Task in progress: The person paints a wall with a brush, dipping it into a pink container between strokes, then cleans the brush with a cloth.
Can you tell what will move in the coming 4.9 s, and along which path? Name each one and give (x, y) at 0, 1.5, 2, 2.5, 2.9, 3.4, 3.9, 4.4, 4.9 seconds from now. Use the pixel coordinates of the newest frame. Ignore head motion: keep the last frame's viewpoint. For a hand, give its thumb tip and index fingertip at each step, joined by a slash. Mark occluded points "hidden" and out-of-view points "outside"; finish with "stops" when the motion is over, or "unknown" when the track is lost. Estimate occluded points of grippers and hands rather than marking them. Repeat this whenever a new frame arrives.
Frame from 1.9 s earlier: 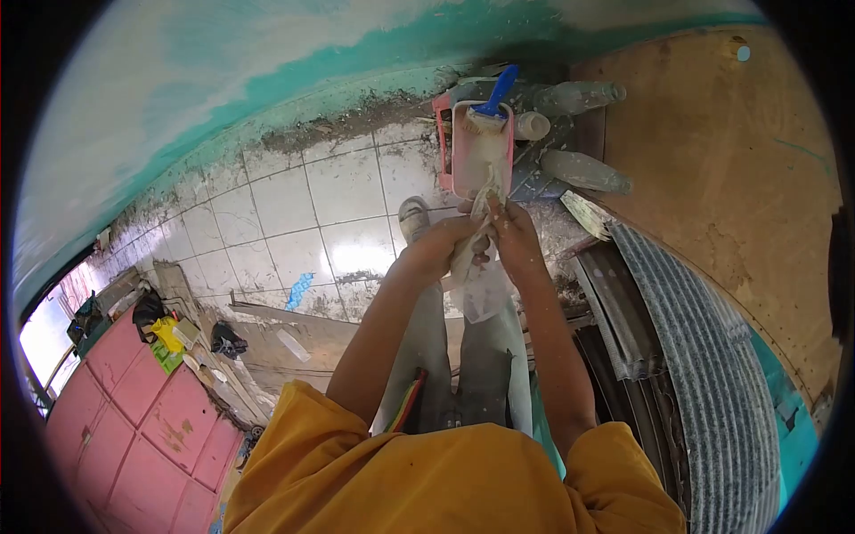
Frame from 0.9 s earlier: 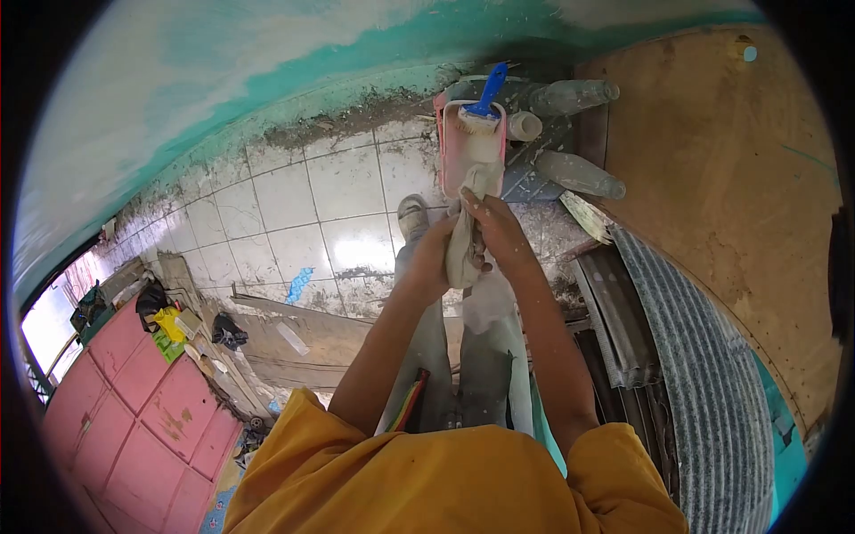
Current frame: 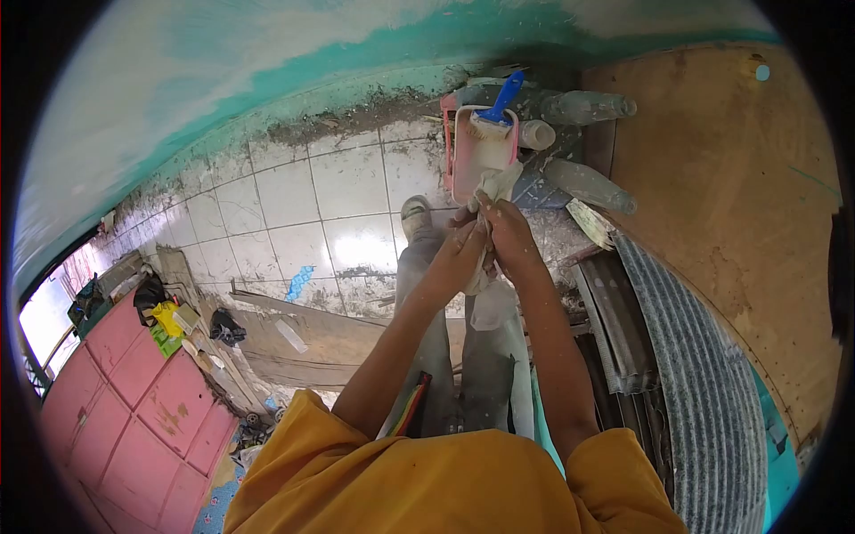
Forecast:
paint-smeared translucent plastic bag: (485, 234) (475, 224) (477, 228) (481, 215) (482, 204) (493, 189) (495, 184) stops
left hand: (482, 227)/(497, 240) (484, 221)/(487, 218) (454, 190)/(487, 207) (476, 199)/(490, 217) (481, 211)/(491, 216) (492, 200)/(493, 192) (498, 199)/(497, 200) (497, 200)/(494, 205) (497, 204)/(494, 207)
right hand: (480, 196)/(468, 218) (482, 194)/(469, 205) (485, 201)/(472, 209) (494, 204)/(477, 209) (489, 194)/(474, 204) (499, 187)/(486, 176) (501, 176)/(489, 173) (498, 171)/(492, 172) (498, 170)/(498, 175)

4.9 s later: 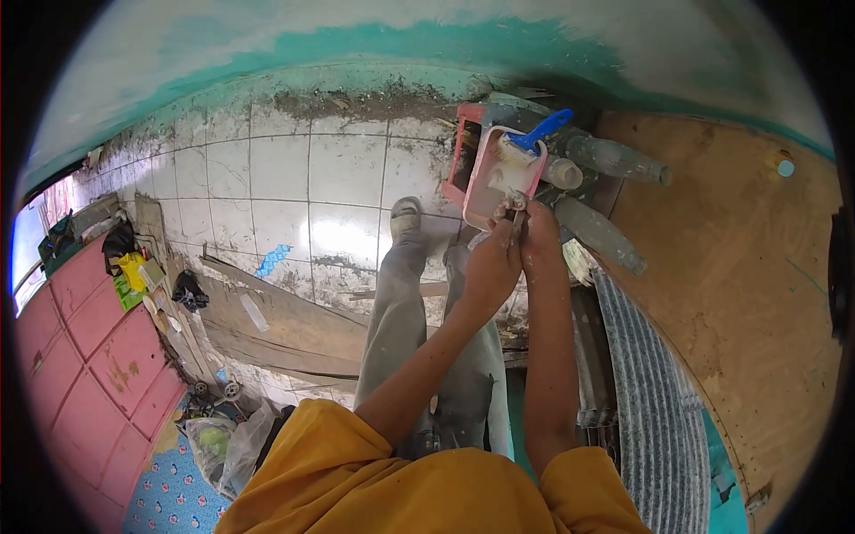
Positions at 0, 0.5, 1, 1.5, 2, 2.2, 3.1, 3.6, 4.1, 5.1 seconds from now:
paint-smeared translucent plastic bag: (513, 211) (508, 219) (507, 230) (504, 230) (503, 228) (505, 226) (502, 223) (503, 224) (501, 225) (490, 239)
left hand: (514, 236)/(509, 238) (506, 239)/(503, 229) (504, 252)/(503, 233) (501, 255)/(499, 232) (501, 256)/(498, 247) (501, 256)/(500, 245) (497, 244)/(492, 241) (499, 252)/(494, 246) (498, 253)/(494, 248) (482, 235)/(495, 242)
right hand: (519, 200)/(518, 205) (507, 208)/(501, 226) (512, 219)/(511, 232) (509, 215)/(500, 222) (511, 208)/(500, 218) (509, 205)/(501, 213) (509, 197)/(501, 208) (510, 207)/(506, 211) (503, 208)/(501, 212) (518, 222)/(506, 230)

